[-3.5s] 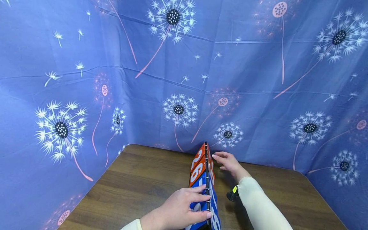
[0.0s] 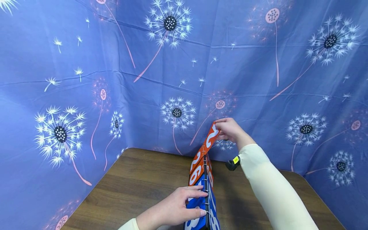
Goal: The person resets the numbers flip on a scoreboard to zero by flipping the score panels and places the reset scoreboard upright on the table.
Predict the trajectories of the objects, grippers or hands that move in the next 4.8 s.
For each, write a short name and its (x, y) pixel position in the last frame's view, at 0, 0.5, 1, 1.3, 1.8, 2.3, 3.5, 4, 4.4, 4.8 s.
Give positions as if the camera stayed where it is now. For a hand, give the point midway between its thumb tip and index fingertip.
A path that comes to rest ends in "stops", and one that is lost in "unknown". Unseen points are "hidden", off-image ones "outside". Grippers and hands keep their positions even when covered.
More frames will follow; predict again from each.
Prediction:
orange flip card numbered 2 and 1: (212, 137) (200, 140) (180, 141) (181, 156) (197, 160) stops
right hand: (219, 125) (197, 131) (187, 146) (195, 156) (189, 153) (210, 142) (218, 167) (220, 169) (220, 169) (223, 167)

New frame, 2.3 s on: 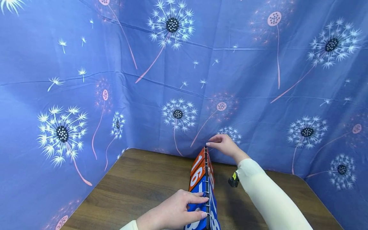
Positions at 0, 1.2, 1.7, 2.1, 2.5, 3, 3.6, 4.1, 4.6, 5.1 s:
orange flip card numbered 1 and 0: (210, 162) (212, 162) (213, 163) (213, 163) (214, 162) (216, 161) (221, 156) (217, 142) (205, 137) (190, 135)
right hand: (211, 143) (219, 169) (221, 171) (221, 171) (223, 169) (227, 166) (235, 153) (229, 131) (205, 127) (193, 140)

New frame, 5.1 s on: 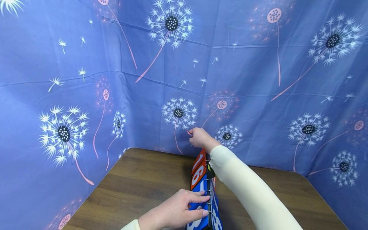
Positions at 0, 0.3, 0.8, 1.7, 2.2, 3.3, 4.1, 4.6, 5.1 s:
orange flip card numbered 1 and 0: (190, 134) (185, 145) (186, 153) (199, 160) stops
orange flip card numbered 6 and 5: (213, 175) (213, 175) (213, 175) (213, 175) (213, 175) (212, 174) (216, 177) (219, 173) (226, 166)
right hand: (194, 139) (192, 151) (199, 157) (202, 148) (217, 154) (217, 175) (221, 173) (227, 171) (238, 163)

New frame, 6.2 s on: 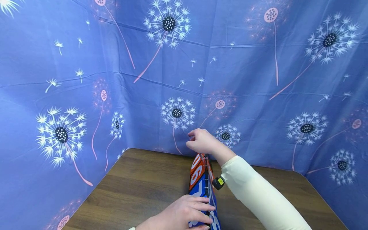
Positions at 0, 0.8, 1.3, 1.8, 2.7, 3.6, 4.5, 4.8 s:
orange flip card numbered 6 and 5: (195, 144) (184, 173) (197, 175) stops
orange flip card numbered 5 and 4: (210, 174) (210, 174) (210, 174) (210, 174) (210, 175) (215, 177) (225, 167) (225, 161)
left hand: (214, 228) outside stops
right hand: (191, 140) (193, 170) (190, 150) (216, 164) (215, 175) (221, 175) (239, 164) (241, 155)

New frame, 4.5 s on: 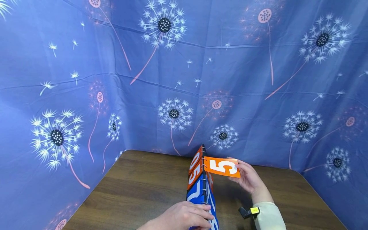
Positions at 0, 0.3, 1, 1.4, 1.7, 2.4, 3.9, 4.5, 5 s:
orange flip card numbered 5 and 4: (221, 167) (222, 161) (209, 148) (192, 140) (179, 151) (179, 173) (195, 175) stops
right hand: (236, 163) (238, 154) (215, 137) (189, 137) (175, 152) (187, 174) (212, 172) (218, 177) (220, 172)

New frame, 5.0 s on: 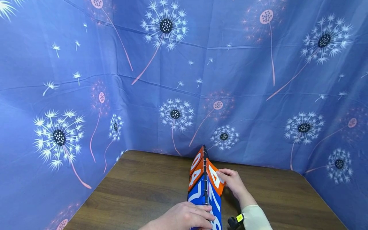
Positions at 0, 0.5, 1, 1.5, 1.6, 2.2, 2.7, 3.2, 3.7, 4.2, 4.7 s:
orange flip card numbered 4 and 3: (215, 177) (222, 172) (223, 163) (223, 160) (223, 160) (219, 154) (198, 150) (182, 165) (194, 179) (196, 175) (196, 175)
right hand: (221, 172) (233, 168) (238, 156) (238, 155) (238, 154) (219, 156) (199, 152) (193, 169) (195, 176) (208, 158) (216, 172)

